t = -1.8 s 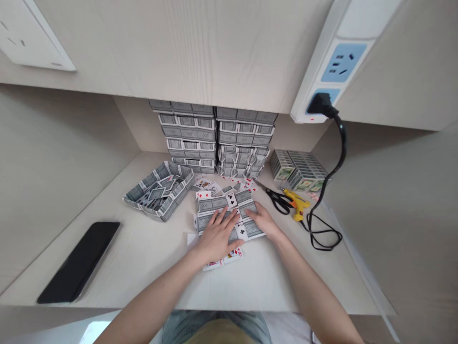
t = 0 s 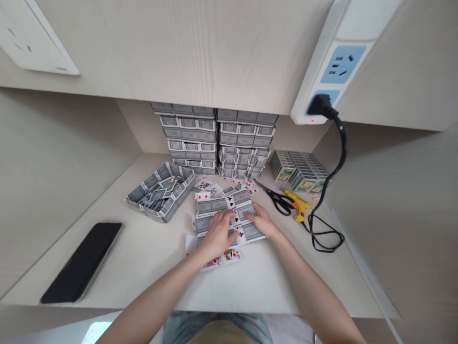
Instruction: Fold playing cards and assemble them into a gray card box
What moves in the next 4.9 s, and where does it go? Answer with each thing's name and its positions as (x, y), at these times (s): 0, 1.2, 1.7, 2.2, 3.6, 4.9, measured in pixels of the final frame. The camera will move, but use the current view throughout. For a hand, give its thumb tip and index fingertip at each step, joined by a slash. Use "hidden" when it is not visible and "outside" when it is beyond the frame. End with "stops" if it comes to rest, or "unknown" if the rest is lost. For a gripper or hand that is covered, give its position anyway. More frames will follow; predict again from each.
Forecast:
left hand: (236, 233)/(238, 217) (235, 232)/(239, 224) (238, 235)/(243, 229) (238, 235)/(243, 231) (242, 234)/(239, 214) (243, 234)/(239, 213)
right hand: (244, 214)/(242, 207) (245, 210)/(244, 205) (240, 213)/(241, 207) (242, 210)/(242, 207) (247, 204)/(245, 202) (245, 205)/(244, 206)

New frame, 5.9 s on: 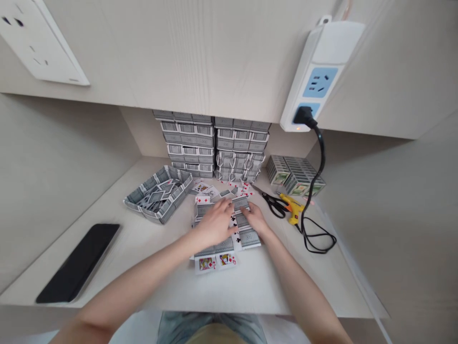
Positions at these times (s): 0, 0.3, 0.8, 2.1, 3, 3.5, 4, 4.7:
gray sheet of joined playing cards: (223, 229) (223, 229) (221, 229) (217, 233) (214, 233) (217, 232) (220, 234) (223, 236)
left hand: (238, 230)/(237, 207) (233, 218)/(229, 202) (232, 219)/(230, 203) (209, 253)/(216, 220) (210, 251)/(216, 220) (213, 255)/(216, 219) (233, 243)/(216, 225) (217, 220)/(218, 202)
right hand: (241, 208)/(238, 207) (241, 208)/(238, 206) (241, 208)/(238, 207) (241, 214)/(244, 203) (233, 217)/(239, 205) (235, 210)/(234, 200) (234, 230)/(227, 210) (244, 220)/(235, 214)

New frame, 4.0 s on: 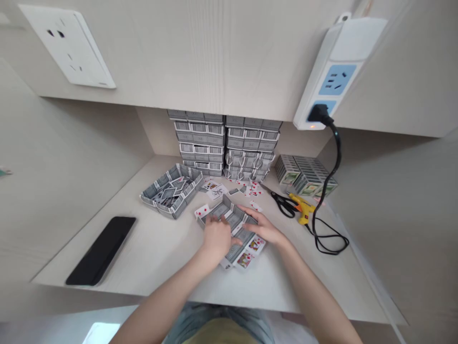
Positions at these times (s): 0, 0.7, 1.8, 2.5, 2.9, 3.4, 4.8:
gray sheet of joined playing cards: (230, 230) (234, 234) (237, 236) (239, 243) stops
small bunch of loose playing cards: (214, 189) (214, 189) (214, 189) (220, 198) stops
left hand: (243, 239)/(226, 221) (228, 216)/(229, 199) (214, 192)/(222, 194) (224, 207)/(221, 189) (225, 209)/(220, 190) (224, 208)/(219, 190) (218, 196)/(212, 185)
right hand: (244, 227)/(238, 207) (253, 217)/(245, 212) (248, 211)/(245, 214) (246, 213)/(244, 217) (246, 212)/(244, 217) (245, 213)/(244, 217) (245, 213)/(245, 221)

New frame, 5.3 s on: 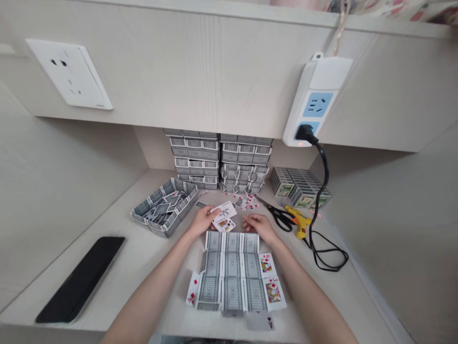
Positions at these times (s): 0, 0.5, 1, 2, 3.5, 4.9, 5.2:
small bunch of loose playing cards: (224, 216) (229, 223) (233, 221) (234, 218) stops
left hand: (221, 211)/(219, 214) (230, 221)/(228, 216) (229, 216)/(228, 216) (231, 213)/(229, 219) (226, 213)/(228, 220) (233, 217)/(229, 224) (234, 214)/(228, 222)

